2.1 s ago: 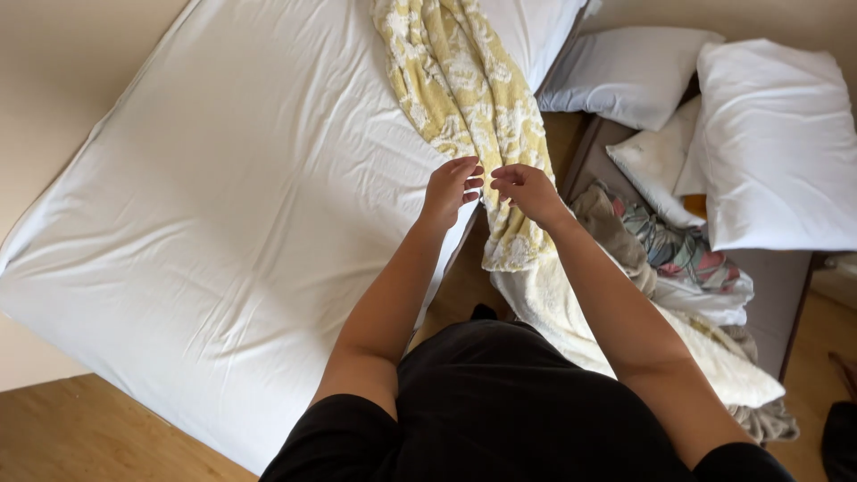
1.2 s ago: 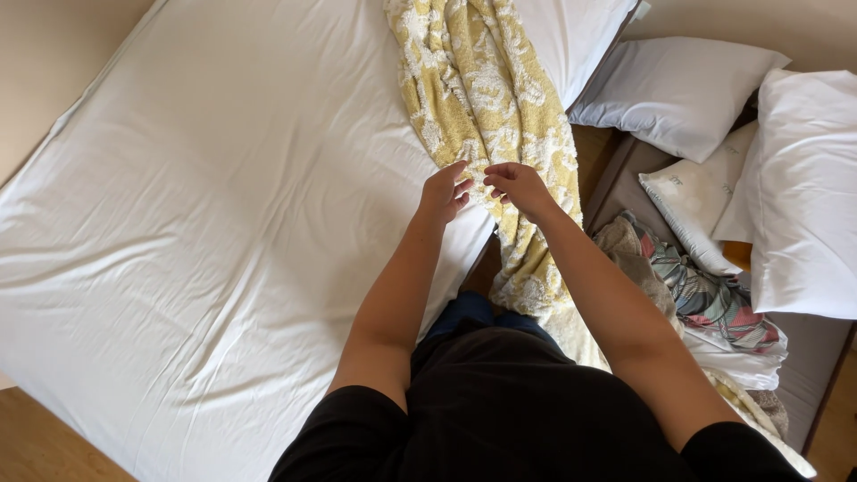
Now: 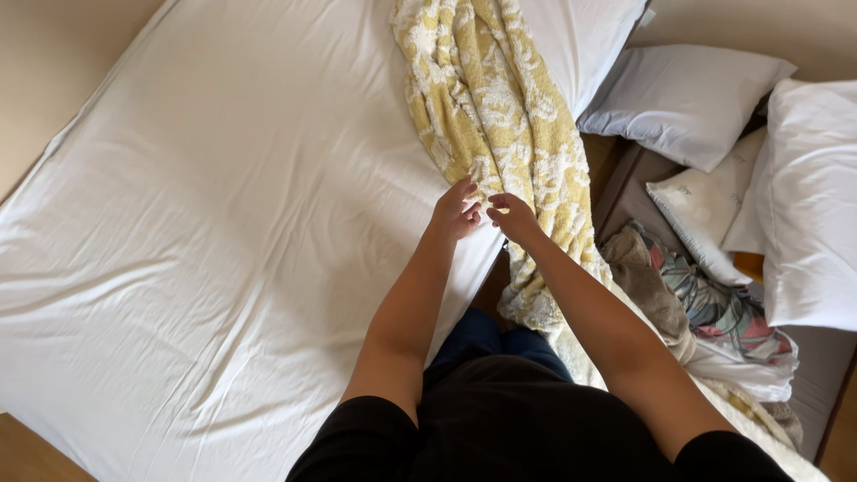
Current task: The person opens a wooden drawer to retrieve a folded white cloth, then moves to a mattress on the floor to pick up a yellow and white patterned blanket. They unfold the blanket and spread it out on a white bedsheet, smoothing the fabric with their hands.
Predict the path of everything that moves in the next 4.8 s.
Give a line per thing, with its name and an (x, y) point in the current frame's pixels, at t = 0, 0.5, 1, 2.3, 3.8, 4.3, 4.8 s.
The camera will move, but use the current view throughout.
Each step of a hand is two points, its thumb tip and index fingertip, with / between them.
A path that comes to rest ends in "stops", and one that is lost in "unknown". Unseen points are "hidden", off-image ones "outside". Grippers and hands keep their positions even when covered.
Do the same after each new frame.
yellow and white patterned blanket: (525, 158) (538, 156) (529, 156) (529, 208) (489, 274) (467, 295) (468, 326)
left hand: (470, 176)/(476, 186) (472, 167)/(495, 176) (436, 155)/(480, 164) (471, 177)/(447, 205) (432, 343)/(436, 329) (356, 369)/(353, 389) outside
right hand: (488, 211)/(490, 200) (500, 213)/(509, 196) (507, 191)/(513, 194) (443, 28)/(488, 59) (436, 277)/(457, 309) (352, 343)/(364, 357) (429, 344)/(462, 322)

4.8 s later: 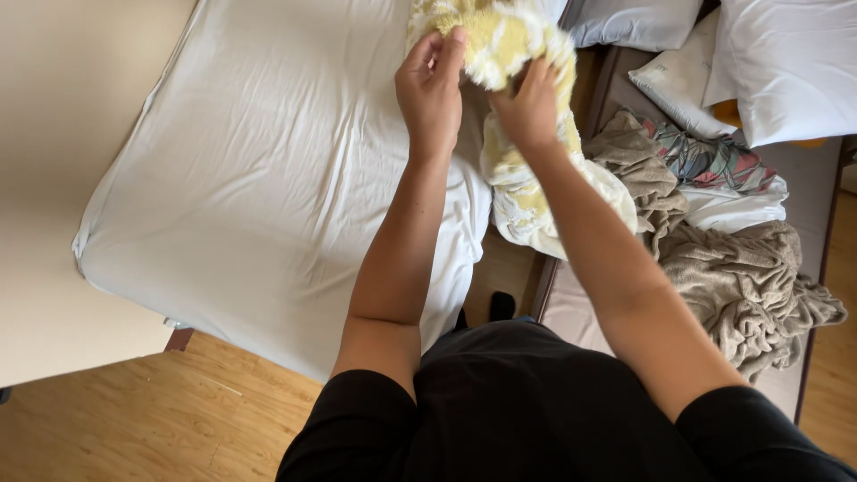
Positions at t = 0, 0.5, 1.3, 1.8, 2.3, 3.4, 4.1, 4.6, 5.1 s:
yellow and white patterned blanket: (516, 158) (520, 151) (486, 118) (438, 183) (454, 188) (351, 161) (217, 147) (203, 179) (259, 211)
left hand: (459, 34)/(450, 77) (465, 109)/(470, 97) (426, 189)/(413, 210) (370, 207)/(363, 230) (331, 215)/(330, 238) (175, 91)/(184, 100) (163, 121)/(167, 122) (145, 165)/(147, 147) (194, 212)/(191, 184)
right hand: (504, 97)/(527, 69) (518, 97)/(544, 111) (398, 126)/(442, 161) (401, 238)/(402, 244) (469, 213)/(458, 213) (344, 155)/(369, 152) (239, 127)/(240, 127) (149, 103)/(158, 94) (200, 165)/(212, 161)

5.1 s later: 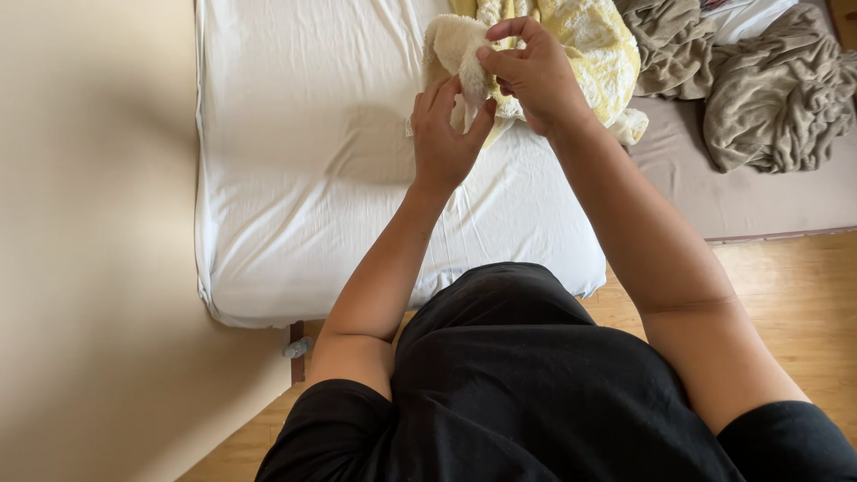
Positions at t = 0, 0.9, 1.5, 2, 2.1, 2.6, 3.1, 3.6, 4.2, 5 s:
yellow and white patterned blanket: (587, 54) (546, 83) (445, 83) (309, 94) (311, 95) (403, 105) (475, 75) (474, 84) (395, 98) (418, 121)
left hand: (490, 103)/(472, 79) (428, 151)/(426, 153) (312, 101)/(308, 122) (190, 84)/(181, 115) (197, 87)/(183, 122) (247, 107)/(233, 139) (295, 136)/(298, 145) (265, 129)/(271, 138) (204, 122)/(209, 125) (241, 150)/(244, 145)
right hand: (479, 53)/(492, 42) (461, 154)/(466, 136) (383, 110)/(379, 98) (280, 124)/(283, 122) (251, 142)/(269, 125) (313, 150)/(320, 155) (356, 185)/(360, 179) (334, 175)/(331, 178) (243, 183)/(245, 185) (290, 162)/(300, 164)

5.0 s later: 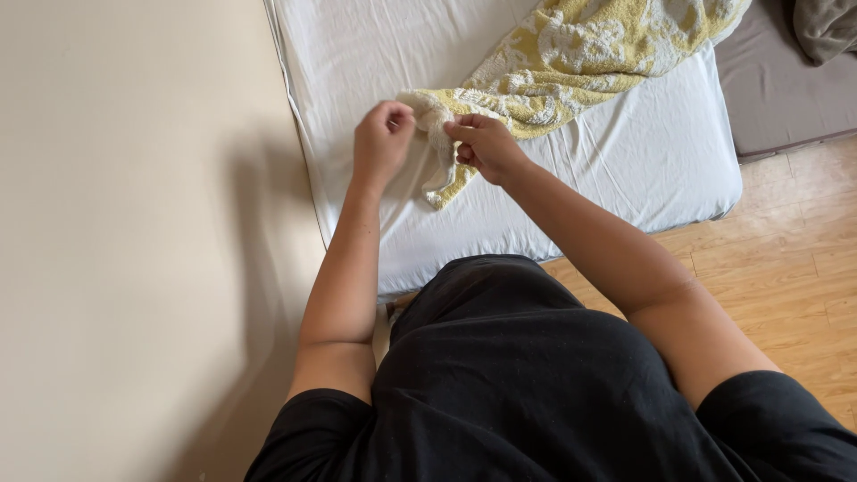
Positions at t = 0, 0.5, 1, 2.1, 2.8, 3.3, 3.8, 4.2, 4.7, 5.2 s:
yellow and white patterned blanket: (596, 54) (590, 59) (601, 49) (623, 27) (621, 38) (606, 62) (555, 94) (585, 83) (613, 76) (584, 43)
left hand: (415, 120)/(412, 115) (450, 139)/(440, 147) (435, 129)/(420, 149) (429, 138)/(418, 149) (394, 106)/(388, 113) (466, 209)/(456, 169) (474, 202)/(435, 189) (459, 176)/(432, 187) (469, 177)/(445, 201) (415, 168)/(402, 190)
right hand: (447, 126)/(452, 127) (449, 119)/(458, 118) (494, 124)/(499, 134) (519, 85)/(509, 109) (544, 108)/(537, 128) (472, 171)/(484, 193) (466, 158)/(472, 185) (495, 149)/(486, 174) (540, 125)/(535, 141) (554, 55)/(574, 82)

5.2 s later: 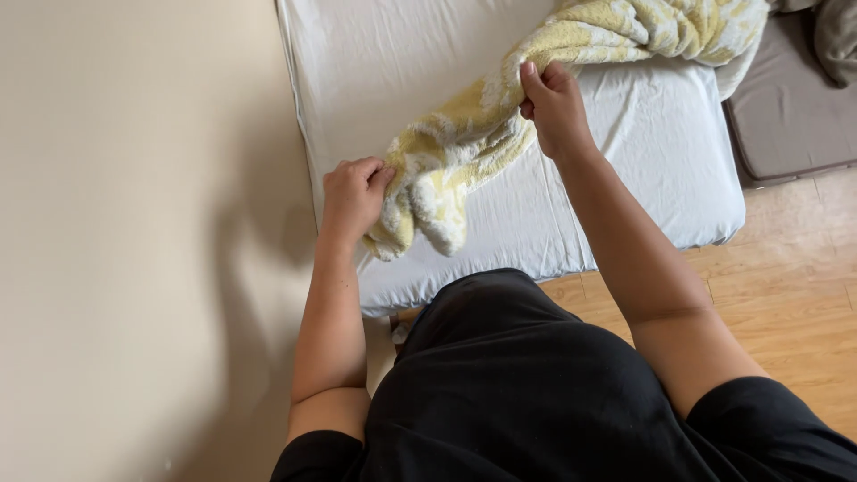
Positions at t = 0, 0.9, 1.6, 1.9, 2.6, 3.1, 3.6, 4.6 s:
yellow and white patterned blanket: (549, 51) (499, 90) (489, 116) (493, 117) (500, 115) (489, 114) (514, 123) (531, 144)
left hand: (388, 171)/(374, 192) (350, 141)/(344, 127) (442, 200)/(446, 192) (443, 180)/(442, 186) (455, 177)/(455, 183) (488, 211)/(482, 199) (481, 222)/(476, 214) (537, 222)/(483, 227)
right hand: (525, 64)/(544, 90) (475, 152)/(476, 146) (503, 210)/(505, 206) (505, 210)/(506, 206) (515, 221)/(515, 220) (536, 175)/(526, 188) (571, 161)/(568, 166) (499, 243)/(505, 240)

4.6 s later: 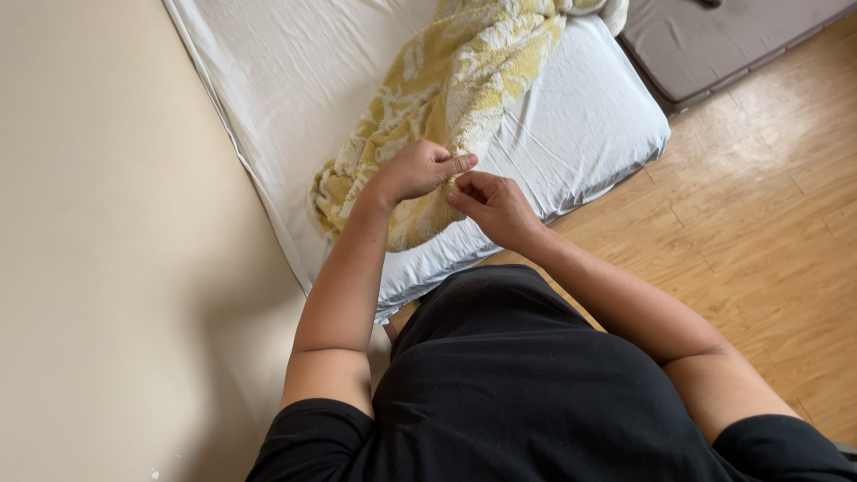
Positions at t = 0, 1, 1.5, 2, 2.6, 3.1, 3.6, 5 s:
yellow and white patterned blanket: (449, 96) (454, 93) (462, 103) (460, 121) (447, 116) (478, 123) (486, 119) (545, 101)
left hand: (476, 162)/(431, 184) (459, 238)/(411, 234) (433, 230)/(383, 233) (463, 171)/(455, 177) (481, 154)/(464, 170) (527, 188)/(521, 189) (576, 249)/(565, 250) (677, 170)/(665, 164)
right hand: (452, 198)/(458, 195) (522, 109)/(520, 137) (539, 92)/(538, 104) (504, 144)/(505, 163) (461, 219)/(494, 235) (538, 188)/(543, 212) (555, 159)/(559, 174) (675, 170)/(671, 172)

